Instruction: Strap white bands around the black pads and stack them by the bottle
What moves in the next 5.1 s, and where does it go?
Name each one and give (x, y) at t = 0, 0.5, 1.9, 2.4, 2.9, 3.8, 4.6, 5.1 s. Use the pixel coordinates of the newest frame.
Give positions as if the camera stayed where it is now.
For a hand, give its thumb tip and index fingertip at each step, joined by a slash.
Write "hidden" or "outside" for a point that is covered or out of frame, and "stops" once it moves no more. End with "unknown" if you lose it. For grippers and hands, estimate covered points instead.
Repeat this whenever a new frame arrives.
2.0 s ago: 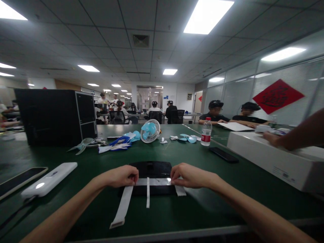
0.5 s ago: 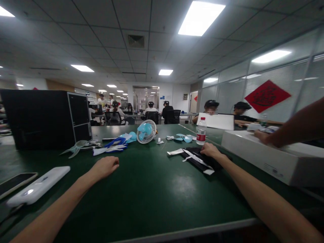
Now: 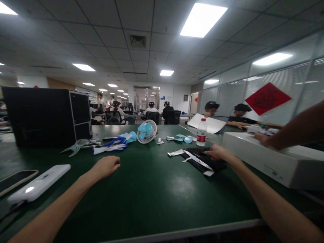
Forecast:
black pad: (204, 161) (204, 161) (204, 161) (203, 160) (189, 165) (145, 179) (146, 176) (146, 176)
white band with straps: (193, 158) (194, 158) (176, 142) (176, 143) (176, 143) (176, 143) (175, 142) (180, 138)
left hand: (120, 165)/(120, 166) (121, 166)/(120, 166) (122, 168)/(122, 167) (122, 170)/(123, 169) (123, 170)/(124, 169) (132, 175)/(132, 163) stops
right hand: (205, 152)/(211, 158) (205, 166)/(210, 167) (181, 143)/(182, 143) (201, 154)/(202, 152) unknown

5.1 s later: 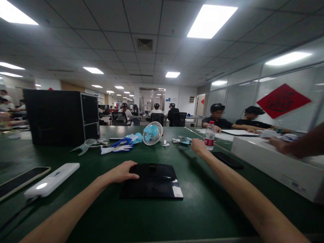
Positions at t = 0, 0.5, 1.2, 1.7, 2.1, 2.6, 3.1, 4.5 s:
white band with straps: (186, 141) (163, 139) (152, 165) (150, 182) stops
left hand: (138, 177)/(138, 164) (135, 154)/(133, 146) (136, 163)/(132, 170) (135, 181)/(129, 185) (133, 183)/(131, 183) (135, 183)/(149, 185) (136, 184)/(148, 185) (136, 185)/(138, 185)
right hand: (192, 144)/(192, 145) (183, 148)/(182, 152) (173, 163)/(177, 165) (172, 178)/(173, 180) (173, 182)/(172, 180) (166, 183)/(161, 183) (152, 195)/(147, 190) (180, 193)/(172, 191)

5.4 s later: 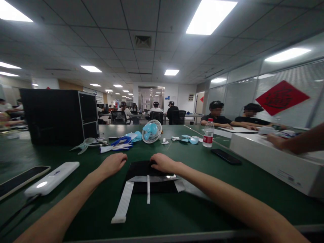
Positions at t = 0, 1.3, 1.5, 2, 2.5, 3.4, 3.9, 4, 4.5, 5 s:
black pad: (152, 177) (209, 160) (209, 160) (209, 160) (209, 160) (209, 160) (209, 161) (209, 161) (210, 150) (173, 167)
white band with straps: (149, 179) (196, 156) (195, 156) (195, 157) (189, 151) (177, 140) (176, 144) stops
left hand: (126, 161)/(127, 162) (127, 164)/(127, 164) (127, 164)/(127, 164) (128, 166)/(129, 165) (129, 165)/(129, 165) (129, 166)/(130, 165) (130, 167)/(131, 166) stops
right hand: (152, 167)/(150, 163) (207, 151)/(210, 154) (215, 146)/(217, 151) (206, 166)/(215, 171) unknown

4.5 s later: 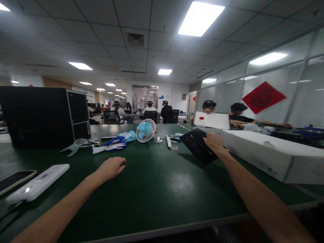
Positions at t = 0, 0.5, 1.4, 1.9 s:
black pad: (201, 146) (167, 164) (147, 173) (147, 173)
left hand: (125, 167)/(126, 166) (126, 167)/(126, 166) (138, 170)/(137, 159) (136, 170)/(136, 158)
right hand: (203, 138)/(206, 139) (166, 153)/(166, 151) (164, 146)/(167, 142) (175, 142)/(174, 142)

